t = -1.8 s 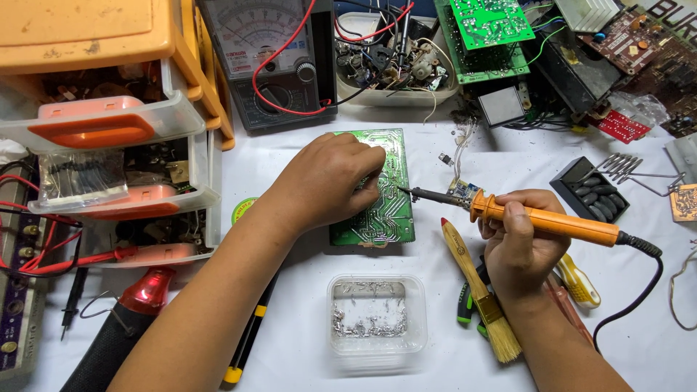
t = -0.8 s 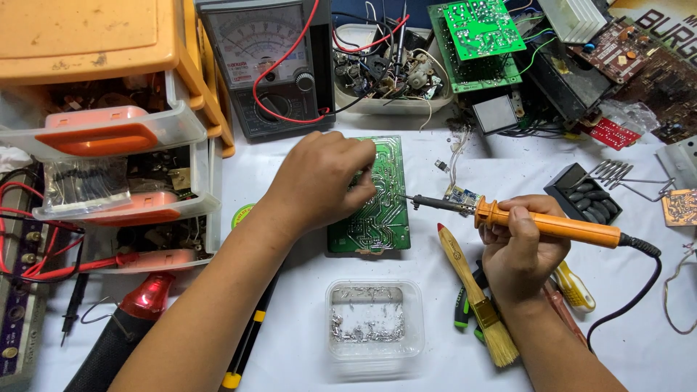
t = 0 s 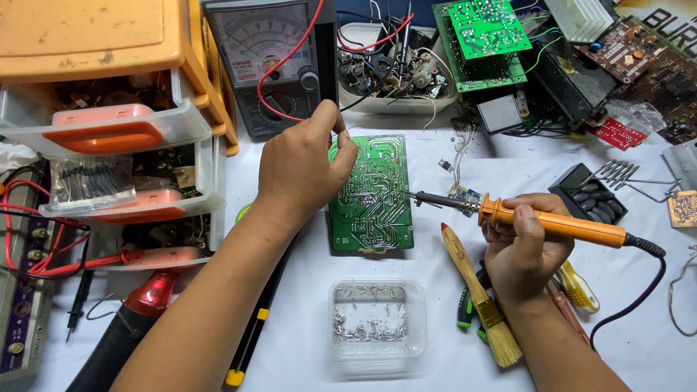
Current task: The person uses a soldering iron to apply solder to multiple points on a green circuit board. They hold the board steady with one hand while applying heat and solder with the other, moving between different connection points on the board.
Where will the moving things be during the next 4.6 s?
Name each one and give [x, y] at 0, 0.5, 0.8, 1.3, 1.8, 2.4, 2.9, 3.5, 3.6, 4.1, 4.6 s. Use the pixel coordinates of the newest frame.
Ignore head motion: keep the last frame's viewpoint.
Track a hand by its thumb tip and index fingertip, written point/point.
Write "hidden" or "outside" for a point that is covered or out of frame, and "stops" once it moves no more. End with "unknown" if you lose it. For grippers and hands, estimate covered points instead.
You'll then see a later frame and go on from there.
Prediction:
orange soldering iron: [514, 217] [513, 215] [514, 216] [521, 213] [551, 217] [526, 247] [521, 250] stops
left hand: [341, 140]/[333, 136] [339, 129]/[332, 126] [343, 131]/[335, 128] [356, 146]/[348, 142] [363, 184]/[360, 174] [366, 196]/[367, 188] stops
right hand: [521, 209]/[511, 209] [522, 208]/[511, 208] [522, 208]/[511, 208] [533, 207]/[521, 208] [572, 208]/[556, 214] [537, 241]/[525, 242] [530, 246]/[520, 244] stops

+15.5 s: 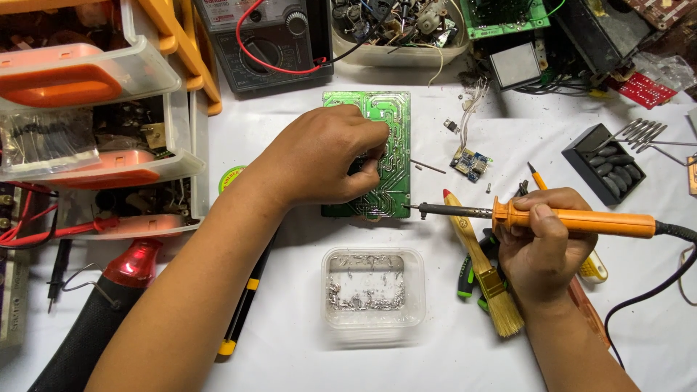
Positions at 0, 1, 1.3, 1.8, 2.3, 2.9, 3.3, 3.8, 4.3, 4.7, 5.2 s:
left hand: [367, 166]/[363, 159] [375, 180]/[371, 181] [377, 204]/[372, 201] [375, 208]/[370, 208] [371, 205]/[370, 207] [365, 205]/[366, 210] [366, 203]/[365, 210] [364, 203]/[365, 209] [362, 202]/[366, 208] [370, 199]/[365, 203] [373, 201]/[366, 201]

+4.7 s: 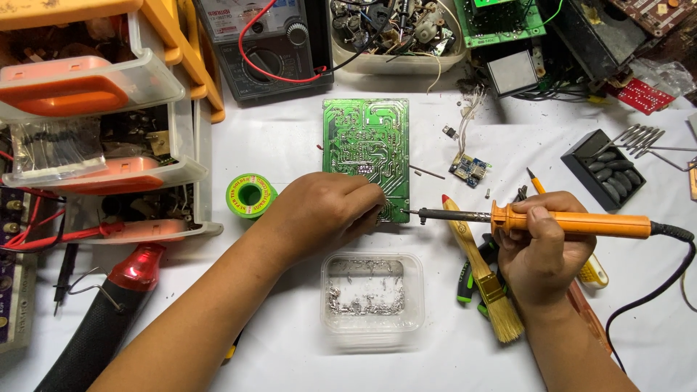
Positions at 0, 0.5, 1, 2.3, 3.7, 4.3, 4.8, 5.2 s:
orange soldering iron: [525, 220] [525, 220] [526, 220] [527, 221] [526, 219] [529, 220] [536, 212] [563, 200]
thin solder wire: [391, 207] [390, 206] [389, 207] [388, 205] [388, 203] [389, 204] [387, 196] [363, 203]
left hand: [370, 203]/[365, 207] [372, 205]/[366, 205] [372, 206]/[363, 206] [369, 202]/[357, 207] [368, 203]/[356, 207] [369, 201]/[354, 207] [371, 189]/[365, 189] [321, 172]/[307, 174]
right hand: [535, 213]/[521, 216] [534, 214]/[519, 215] [534, 215]/[519, 216] [535, 215]/[521, 216] [536, 211]/[521, 217] [540, 215]/[525, 215] [551, 204]/[537, 208] [587, 196]/[573, 197]

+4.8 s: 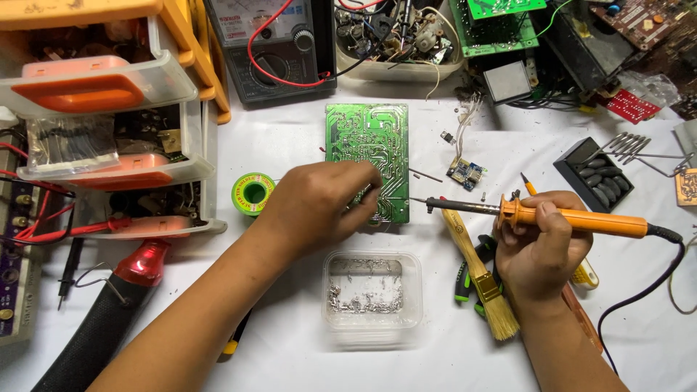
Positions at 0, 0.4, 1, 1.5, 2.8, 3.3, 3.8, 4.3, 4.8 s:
orange soldering iron: [529, 215] [555, 202] [496, 192] [455, 210] [437, 218] stops
thin solder wire: [388, 197] [365, 204] [335, 212] [310, 219] stops
left hand: [372, 190]/[366, 190] [325, 173]/[312, 174] [302, 220]/[294, 227] [296, 220]/[284, 236] [286, 215]/[281, 239] stops
right hand: [543, 207]/[530, 211] [577, 199]/[564, 200] [506, 180]/[491, 184] [463, 202]/[453, 200] [439, 213]/[430, 209] stops

